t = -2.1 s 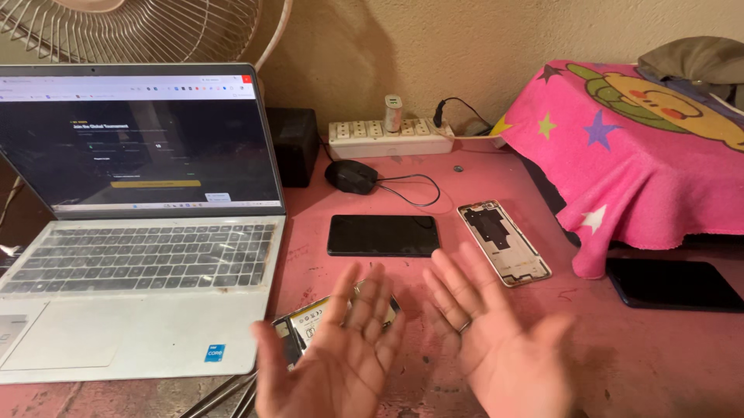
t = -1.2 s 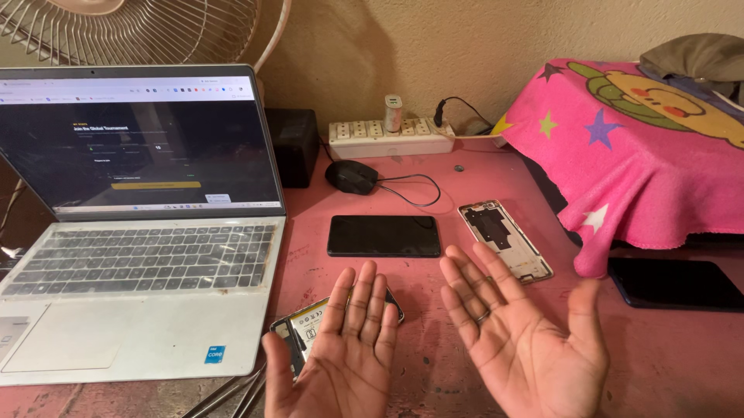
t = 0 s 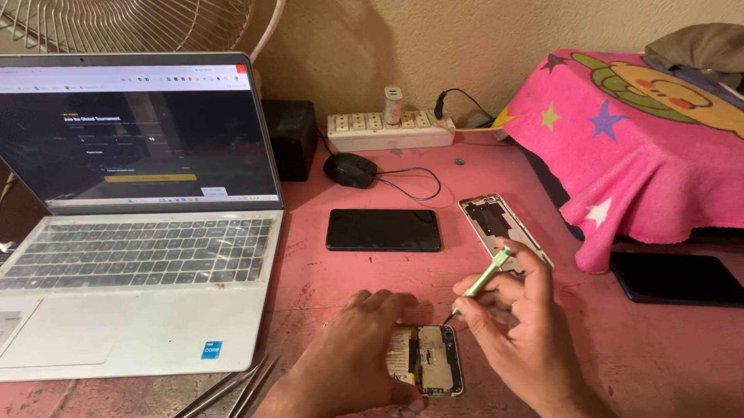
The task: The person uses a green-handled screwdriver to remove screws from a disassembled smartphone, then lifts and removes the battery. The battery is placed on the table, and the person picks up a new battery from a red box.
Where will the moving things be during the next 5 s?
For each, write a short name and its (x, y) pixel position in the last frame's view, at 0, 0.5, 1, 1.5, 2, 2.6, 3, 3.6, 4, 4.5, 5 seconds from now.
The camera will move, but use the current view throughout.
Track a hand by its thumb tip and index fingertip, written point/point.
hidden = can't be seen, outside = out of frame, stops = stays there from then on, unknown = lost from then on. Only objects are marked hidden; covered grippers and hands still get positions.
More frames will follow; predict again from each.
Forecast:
disassembled smartphone with exposed battery: (393, 361) (396, 379) (396, 382) (396, 387) (396, 389) (395, 390) (396, 392) (391, 394) stops
green-handled precision screwdriver: (478, 284) (451, 303) (443, 317) (439, 330) (432, 343) (426, 351) (430, 345) (429, 343) (436, 335) (437, 336) (458, 321)
left hand: (415, 406)/(410, 306) (411, 417)/(423, 335) (400, 401)/(421, 341) (399, 409)/(415, 332) outside/(415, 338) outside/(412, 324) (408, 404)/(414, 330) (404, 366)/(409, 349) (406, 366)/(412, 354) (413, 364)/(416, 356) (410, 355)/(411, 351)
right hand: (466, 306)/(503, 247) (443, 321)/(468, 256) (432, 348)/(456, 269) (430, 354)/(451, 285) (419, 354)/(425, 322) (434, 357)/(428, 341) (444, 355)/(431, 337) (449, 358)/(433, 337) (454, 348)/(436, 313) (449, 351)/(434, 316) (466, 320)/(467, 275)

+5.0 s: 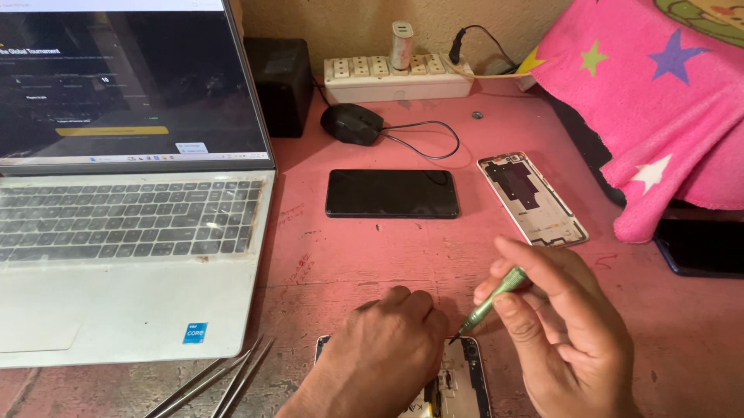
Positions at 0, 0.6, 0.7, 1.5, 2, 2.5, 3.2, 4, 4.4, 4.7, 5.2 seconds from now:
disassembled smartphone with exposed battery: (402, 381) (404, 383) (404, 384) (403, 385) (402, 385) (401, 385) (401, 383) (401, 357) stops
green-handled precision screwdriver: (489, 303) (493, 296) (494, 296) (496, 295) (500, 299) (500, 298) (489, 307) (487, 290) (487, 294) (489, 290) (505, 283)
left hand: (426, 337)/(426, 332) (435, 328)/(425, 323) (435, 328)/(422, 321) (419, 319)/(418, 302) outside/(463, 327) outside/(459, 334) outside/(458, 332) (448, 410)/(443, 307) (450, 408)/(443, 307) (449, 410)/(442, 310) (449, 414)/(445, 305)
right hand: (499, 301)/(503, 248) (505, 297)/(512, 242) (507, 296)/(512, 240) (497, 298)/(516, 241) (503, 285)/(508, 243) (499, 283)/(507, 244) (489, 302)/(483, 262) (494, 291)/(483, 255) (490, 297)/(474, 262) (496, 298)/(485, 260) (523, 276)/(519, 241)

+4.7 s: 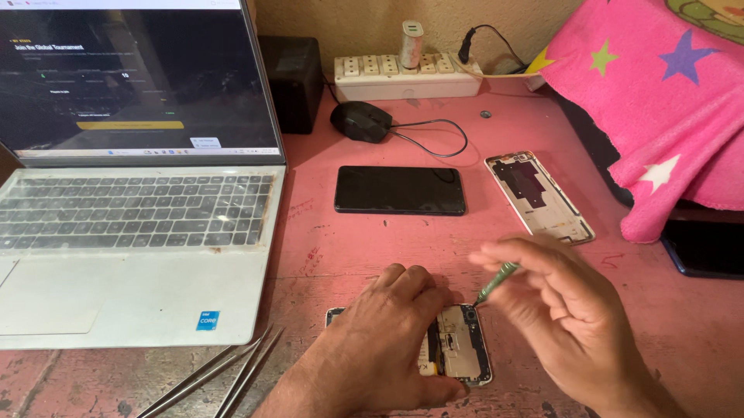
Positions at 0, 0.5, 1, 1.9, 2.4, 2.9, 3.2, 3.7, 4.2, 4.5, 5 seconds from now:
green-handled precision screwdriver: (496, 281) (513, 274) (516, 276) (522, 272) (528, 271) (520, 272) (513, 277) (510, 280) (509, 277) (506, 286) (531, 266)
left hand: (455, 397)/(449, 301) (455, 401)/(452, 296) (452, 314)/(466, 293) (450, 307)/(473, 297) (446, 301)/(462, 296) (440, 312)/(481, 300) (442, 311)/(481, 299) (471, 308)/(474, 301) (477, 313)/(468, 308) (462, 299)/(466, 296) (463, 300)/(464, 300)
right hand: (503, 289)/(493, 251) (530, 267)/(527, 232) (524, 261)/(530, 223) (539, 253)/(538, 217) (544, 252)/(548, 218) (530, 252)/(533, 223) (521, 259)/(529, 229) (522, 281)/(510, 255) (521, 279)/(513, 243) (506, 290)/(504, 249) (541, 259)/(544, 220)

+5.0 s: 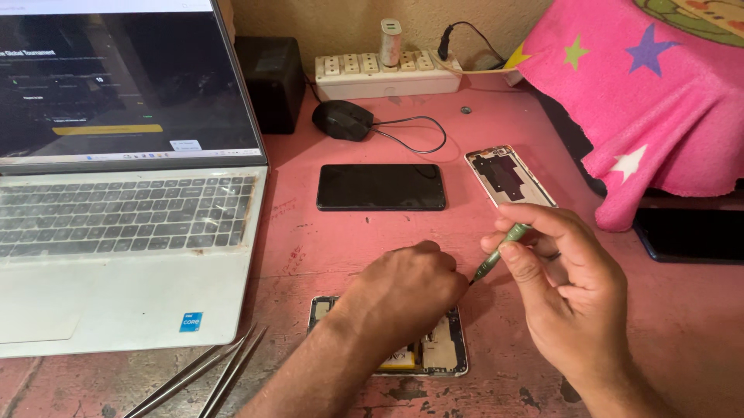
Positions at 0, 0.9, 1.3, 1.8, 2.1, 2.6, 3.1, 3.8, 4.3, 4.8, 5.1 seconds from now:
green-handled precision screwdriver: (496, 254) (504, 253) (504, 253) (499, 256) (469, 283) (447, 294) (444, 296) (435, 305) stops
left hand: (439, 291)/(441, 291) (439, 299)/(441, 297) (462, 296)/(452, 280) (446, 305)/(453, 285) (416, 328)/(422, 307) (411, 320)/(421, 321) (406, 319)/(427, 323) (407, 320)/(425, 324) (406, 319)/(419, 318) (412, 321)/(424, 313) (412, 319)/(423, 293)
right hand: (506, 247)/(507, 210) (508, 249)/(513, 210) (510, 249)/(516, 209) (507, 251)/(515, 212) (481, 273)/(487, 233) (451, 286)/(453, 249) (451, 289)/(447, 245) (441, 306)/(433, 264) (444, 316)/(425, 290) (446, 310)/(429, 280) (446, 317)/(427, 289)

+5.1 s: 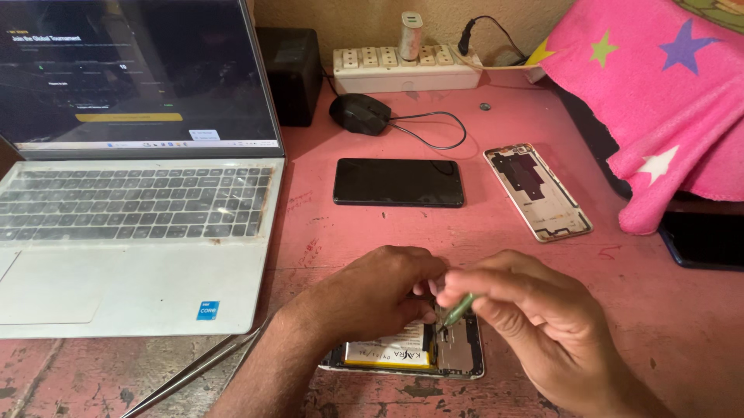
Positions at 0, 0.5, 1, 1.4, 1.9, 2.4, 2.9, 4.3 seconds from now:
green-handled precision screwdriver: (459, 308) (460, 308) (459, 315) (468, 302) (465, 304) (466, 312) (514, 283) (533, 264)
left hand: (432, 317)/(443, 291) (421, 317)/(427, 281) (429, 330)/(442, 317) (428, 338)/(434, 325) (432, 340)/(432, 326) (429, 338)/(435, 324) (433, 329)/(426, 325) (436, 318)/(435, 315)
right hand: (472, 316)/(453, 287) (478, 317)/(457, 291) (480, 328)/(460, 321) (479, 320)/(461, 297) (477, 307)/(458, 286) (488, 319)/(466, 292) (531, 278)/(528, 231) (551, 252)/(550, 213)

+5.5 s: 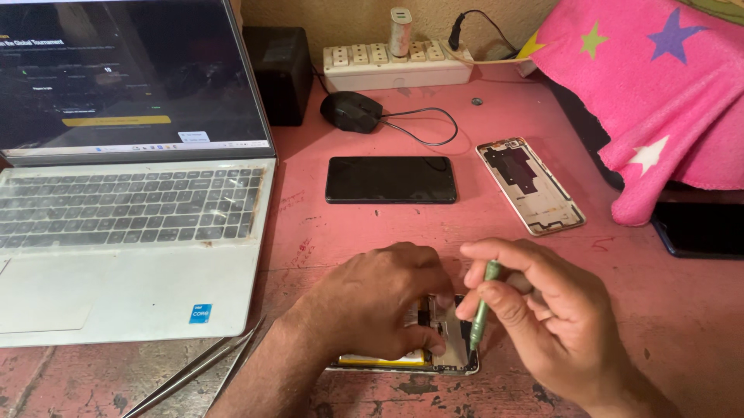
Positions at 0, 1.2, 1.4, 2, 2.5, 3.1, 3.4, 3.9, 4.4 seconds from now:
green-handled precision screwdriver: (482, 307) (454, 319) (450, 330) (449, 351) (450, 348) (452, 345) (449, 351) (453, 337) (449, 338)
left hand: (435, 350)/(441, 304) (433, 348)/(442, 332) (431, 342)/(439, 330) (431, 344)/(457, 310) (431, 347)/(451, 309) (426, 307)/(444, 294) (425, 307)/(446, 296) (422, 309)/(445, 297) (423, 371)/(426, 354)
right hand: (485, 292)/(472, 248) (459, 309)/(451, 274) (450, 343)/(440, 306) (460, 352)/(440, 338) (461, 361)/(444, 356) (472, 359)/(444, 336) (470, 355)/(446, 345) (467, 344)/(441, 313) (462, 354)/(435, 322)

